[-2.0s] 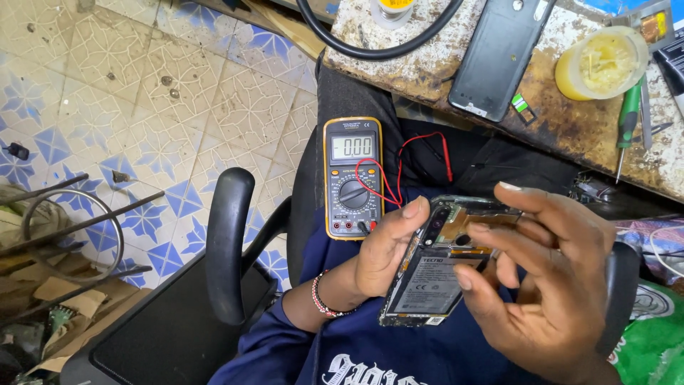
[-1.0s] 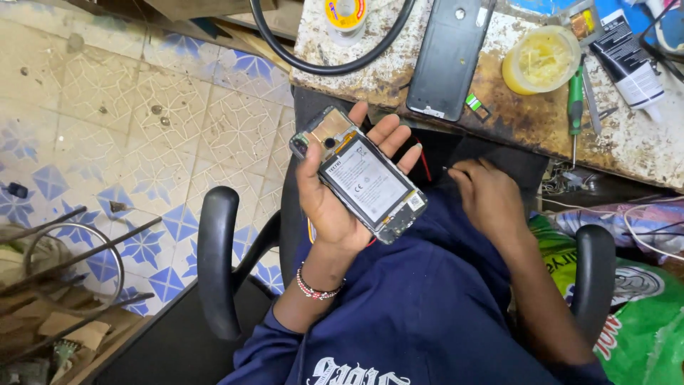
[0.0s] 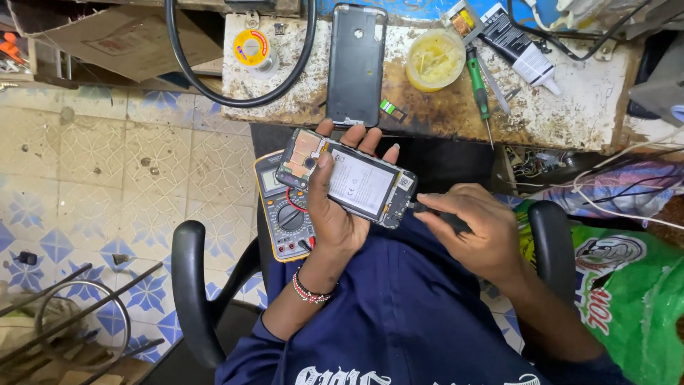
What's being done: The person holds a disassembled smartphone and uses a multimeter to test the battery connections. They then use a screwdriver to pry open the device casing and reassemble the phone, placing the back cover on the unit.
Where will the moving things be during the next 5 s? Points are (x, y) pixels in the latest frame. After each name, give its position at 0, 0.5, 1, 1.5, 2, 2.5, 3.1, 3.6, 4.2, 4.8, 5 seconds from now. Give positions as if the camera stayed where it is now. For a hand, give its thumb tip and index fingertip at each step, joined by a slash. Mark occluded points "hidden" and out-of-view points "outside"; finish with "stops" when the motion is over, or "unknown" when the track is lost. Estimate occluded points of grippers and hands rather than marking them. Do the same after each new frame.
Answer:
black smartphone with back cover removed: (346, 179) (345, 178) (347, 179) (346, 176) (408, 171) (415, 153) (408, 156) (412, 158) (408, 159) stops
left hand: (327, 157)/(330, 126) (330, 158)/(329, 121) (335, 159)/(355, 142) (336, 158)/(347, 123) (394, 186)/(368, 136) (384, 177)/(373, 134) (382, 178)/(366, 138) (380, 176)/(369, 134) (380, 177)/(366, 140) stops
right hand: (418, 216)/(423, 196) (420, 209)/(421, 189) (423, 207)/(423, 191) (409, 209)/(420, 183) (435, 193)/(439, 175) (441, 193)/(445, 171) (434, 201)/(439, 176) (435, 198)/(438, 175) (445, 191)/(434, 178) stops

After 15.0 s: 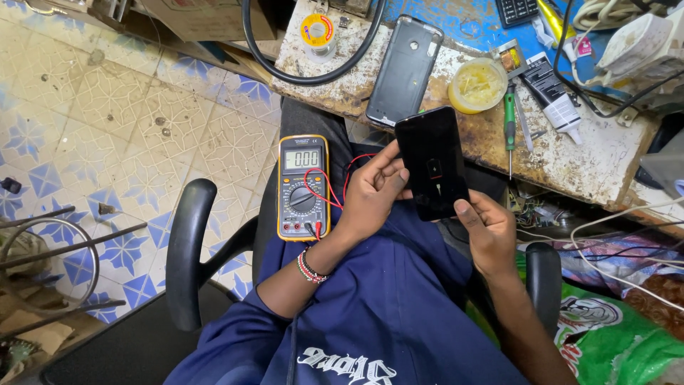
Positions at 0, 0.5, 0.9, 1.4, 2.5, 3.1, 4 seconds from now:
black smartphone with back cover removed: (432, 164) (432, 164) (431, 164) (432, 163) (433, 165) (447, 167) (437, 166)
left hand: (405, 172)/(402, 138) (405, 172)/(403, 137) (404, 173)/(402, 139) (405, 172)/(403, 138) (407, 172)/(405, 137) (370, 169)/(366, 130) (421, 170)/(425, 146)

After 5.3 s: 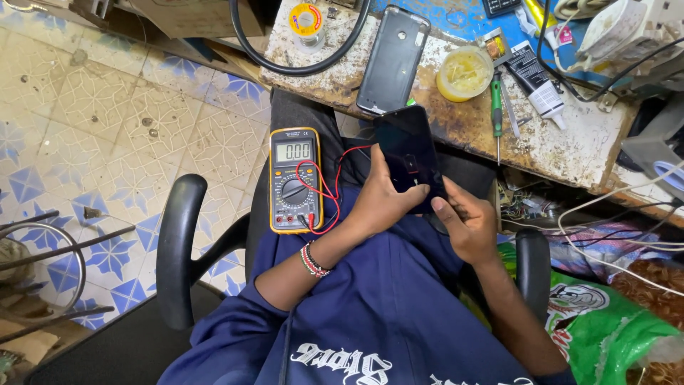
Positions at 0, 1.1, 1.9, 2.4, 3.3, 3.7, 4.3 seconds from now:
black smartphone with back cover removed: (410, 160) (420, 157) stops
left hand: (426, 185)/(398, 147) (417, 175)/(420, 148) (417, 176)/(419, 148) (418, 190)/(422, 143) (417, 171)/(418, 147) (419, 186)/(420, 147) (417, 177)/(421, 152)
right hand: (443, 201)/(443, 176) (441, 192)/(440, 163) (446, 196)/(446, 169) (459, 195)/(456, 173) (454, 195)/(451, 171) stops

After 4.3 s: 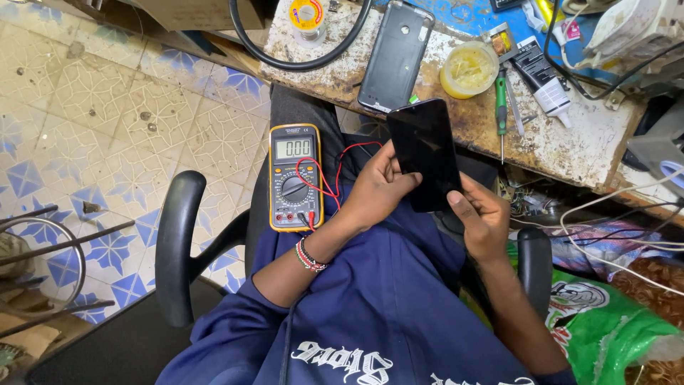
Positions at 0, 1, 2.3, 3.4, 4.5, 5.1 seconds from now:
left hand: (419, 176)/(423, 149) (419, 187)/(420, 155) (390, 151)/(420, 134) (411, 171)/(418, 141) (414, 187)/(424, 144) (411, 188)/(424, 147)

